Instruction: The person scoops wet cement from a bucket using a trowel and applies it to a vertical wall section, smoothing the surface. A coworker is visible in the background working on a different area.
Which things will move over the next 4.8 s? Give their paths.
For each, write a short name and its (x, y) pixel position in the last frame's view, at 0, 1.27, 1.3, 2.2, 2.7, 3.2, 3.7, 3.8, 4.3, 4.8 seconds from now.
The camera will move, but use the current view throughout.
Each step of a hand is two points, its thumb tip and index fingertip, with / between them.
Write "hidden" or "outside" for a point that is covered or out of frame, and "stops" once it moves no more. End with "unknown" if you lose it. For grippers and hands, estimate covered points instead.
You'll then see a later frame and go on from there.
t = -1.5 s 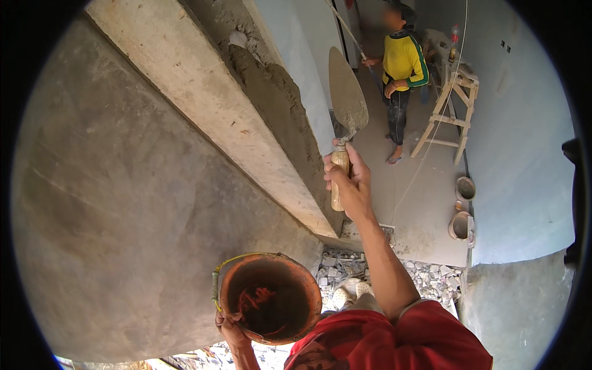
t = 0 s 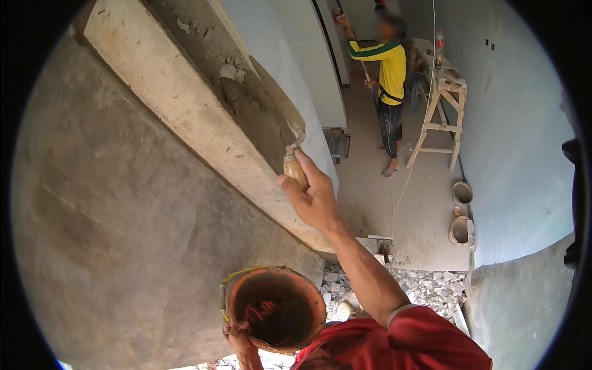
wooden-handled trowel: (290, 139) (281, 167) (279, 166) (320, 284) (311, 306) (308, 314) (302, 314) (310, 300) (420, 160) (267, 137)
orange bucket with yellow handle: (276, 308) (275, 309) (276, 309) (272, 307) (270, 308) (268, 308) (264, 305) (264, 306) (270, 306) (264, 308)
left hand: (244, 327)/(237, 313) (243, 326)/(236, 313) (242, 326)/(236, 312) (250, 323)/(246, 318) (249, 320)/(244, 314) (249, 321)/(244, 316) (235, 325)/(227, 313) (239, 326)/(231, 314) (239, 324)/(234, 318) (235, 326)/(232, 325)
right hand: (285, 178)/(293, 154) (288, 163)/(273, 191) (285, 162)/(271, 192) (343, 294)/(344, 285) (335, 315)/(331, 305) (324, 324)/(327, 319) (329, 327)/(321, 326) (338, 324)/(324, 316) (368, 216)/(397, 164) (258, 213)/(259, 166)

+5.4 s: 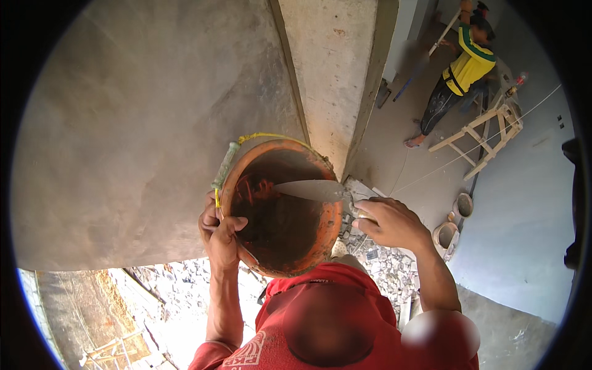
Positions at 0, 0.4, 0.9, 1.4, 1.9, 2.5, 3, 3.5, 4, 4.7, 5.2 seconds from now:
wooden-handled trowel: (333, 192) (329, 222) (327, 226) (323, 233) (507, 122) (450, 36) (401, 39) (384, 70) (389, 44) (419, 42) (415, 43)
orange bucket with yellow handle: (280, 207) (298, 202) (313, 206) (295, 197) (288, 204) (281, 201) (282, 203) (279, 204) (278, 204) (285, 205) (286, 206)
left hand: (238, 223)/(232, 221) (258, 217)/(254, 204) (271, 220)/(267, 205) (242, 210)/(239, 187) (239, 212)/(233, 197) (235, 213)/(230, 200) (234, 215)/(230, 201) (233, 212)/(230, 207) (232, 215)/(230, 210) (237, 213)/(238, 214) (240, 211)/(241, 213)
right hand: (359, 223)/(362, 206) (359, 249)/(350, 227) (357, 246)/(359, 248) (357, 257)/(342, 252) (484, 179)/(481, 129) (397, 75)/(418, 46) (424, 54)/(396, 67) (407, 83)/(383, 102) (410, 57)/(390, 76) (422, 57)/(404, 56) (422, 60)/(399, 57)

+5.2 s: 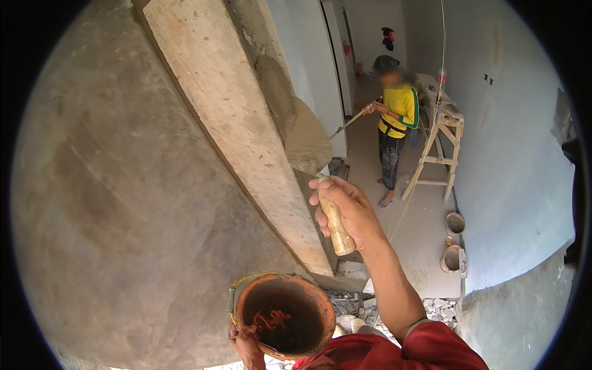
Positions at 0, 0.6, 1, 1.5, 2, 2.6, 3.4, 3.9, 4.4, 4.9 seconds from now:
wooden-handled trowel: (317, 170) (321, 184) (431, 149) (342, 138) (309, 140) (313, 181) (318, 137) (335, 157) (317, 160) (312, 198)
left hand: (250, 329)/(251, 330) (247, 328)/(242, 323) (242, 329)/(240, 325) (250, 329)/(244, 321) (252, 332)/(244, 323) (250, 336)/(244, 327) (252, 334)/(243, 325) (255, 333)/(246, 318) (255, 334)/(246, 329) (255, 332)/(248, 324)
right hand: (325, 185)/(312, 187) (358, 211)/(319, 194) (377, 163)/(406, 147) (341, 167)/(335, 160) (326, 147)/(321, 162) (328, 184)/(321, 200) (340, 144)/(320, 155) (323, 190)/(331, 174) (333, 165)/(325, 181) (325, 201)/(318, 217)

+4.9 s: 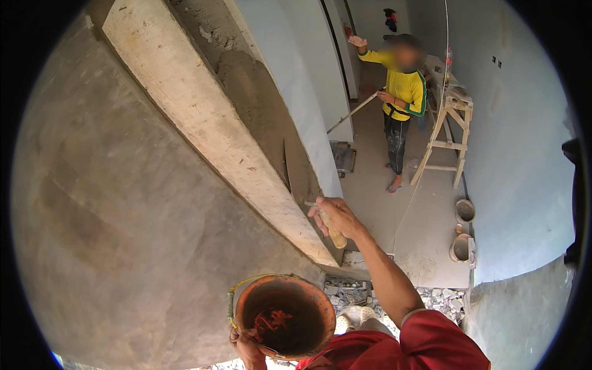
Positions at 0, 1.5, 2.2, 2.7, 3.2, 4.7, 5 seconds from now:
wooden-handled trowel: (306, 197) (315, 309) (326, 313) (329, 309) (323, 310) (327, 309) (330, 298)
orange bucket with yellow handle: (285, 316) (296, 304) (302, 298) (302, 297) (299, 311) (305, 312) (306, 312)
left hand: (253, 333)/(246, 325) (266, 325)/(255, 325) (273, 323)/(269, 315) (273, 319)/(274, 323) (275, 333)/(263, 334) (283, 346)/(279, 334) (286, 345)/(284, 333)
right hand: (319, 200)/(313, 217) (347, 321)/(330, 311) (337, 326)/(330, 317) (345, 319)/(332, 309) (349, 323)/(333, 312) (354, 325)/(343, 313) (360, 312)/(355, 302)

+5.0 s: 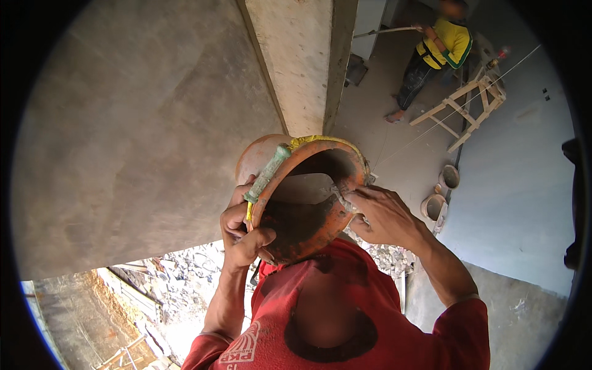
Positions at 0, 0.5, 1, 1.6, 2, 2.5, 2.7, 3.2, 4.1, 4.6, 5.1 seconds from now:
wooden-handled trowel: (326, 190) (351, 186) (316, 235) (394, 143) hidden outside outside outside outside outside (351, 39)
orange bucket with yellow handle: (301, 197) (297, 197) (290, 193) (276, 199) (273, 196) (263, 198) (264, 198) (261, 196) (259, 202) stops
left hand: (265, 238)/(264, 220) (266, 236)/(264, 224) (259, 220)/(251, 217) (230, 214)/(224, 204) (225, 212)/(219, 199) (220, 216)/(213, 201) (221, 214)/(214, 198) (218, 215)/(211, 200) (216, 208)/(217, 208) (219, 213)/(213, 201) (218, 210)/(213, 193)
right hand: (357, 218)/(353, 204) (366, 207)/(373, 199) (337, 240)/(342, 239) (412, 221)/(392, 176) (510, 53)/(534, 70) (391, 8)/outside (419, 0)/outside outside/(349, 3) outside/(372, 1) outside/(381, 2) (373, 45)/(354, 58)

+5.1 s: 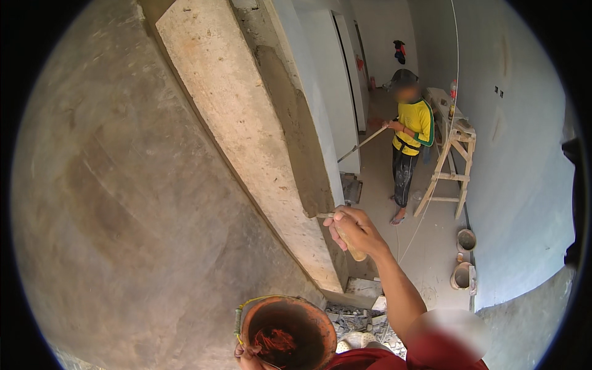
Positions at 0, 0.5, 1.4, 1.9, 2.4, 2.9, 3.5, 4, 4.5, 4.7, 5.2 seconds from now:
wooden-handled trowel: (320, 209) (317, 183) (350, 296) (330, 325) (317, 347) (341, 275) (359, 103) (347, 133) (325, 118) (321, 102) (456, 89)
orange bucket with yellow handle: (288, 336) (291, 335) (291, 328) (300, 326) (301, 320) (293, 324) (289, 325) (290, 326) (292, 326) (292, 326) (287, 328)
left hand: (256, 346)/(250, 333) (257, 348)/(252, 340) (264, 345)/(260, 344) (279, 345)/(274, 339) (267, 338)/(262, 327) (258, 340)/(251, 322) (249, 336)/(249, 323) (254, 338)/(253, 327) (255, 339)/(256, 332) (254, 338)/(255, 329) (249, 340)/(248, 335)
right hand: (334, 209)/(327, 221) (334, 194)/(327, 206) (373, 298)/(374, 300) (350, 333)/(358, 331) (331, 350)/(339, 353) (370, 312)/(353, 290) (322, 156)/(352, 127) (353, 149)/(340, 145) (352, 115)/(324, 125) (353, 97)/(322, 109) (404, 101)/(418, 83)

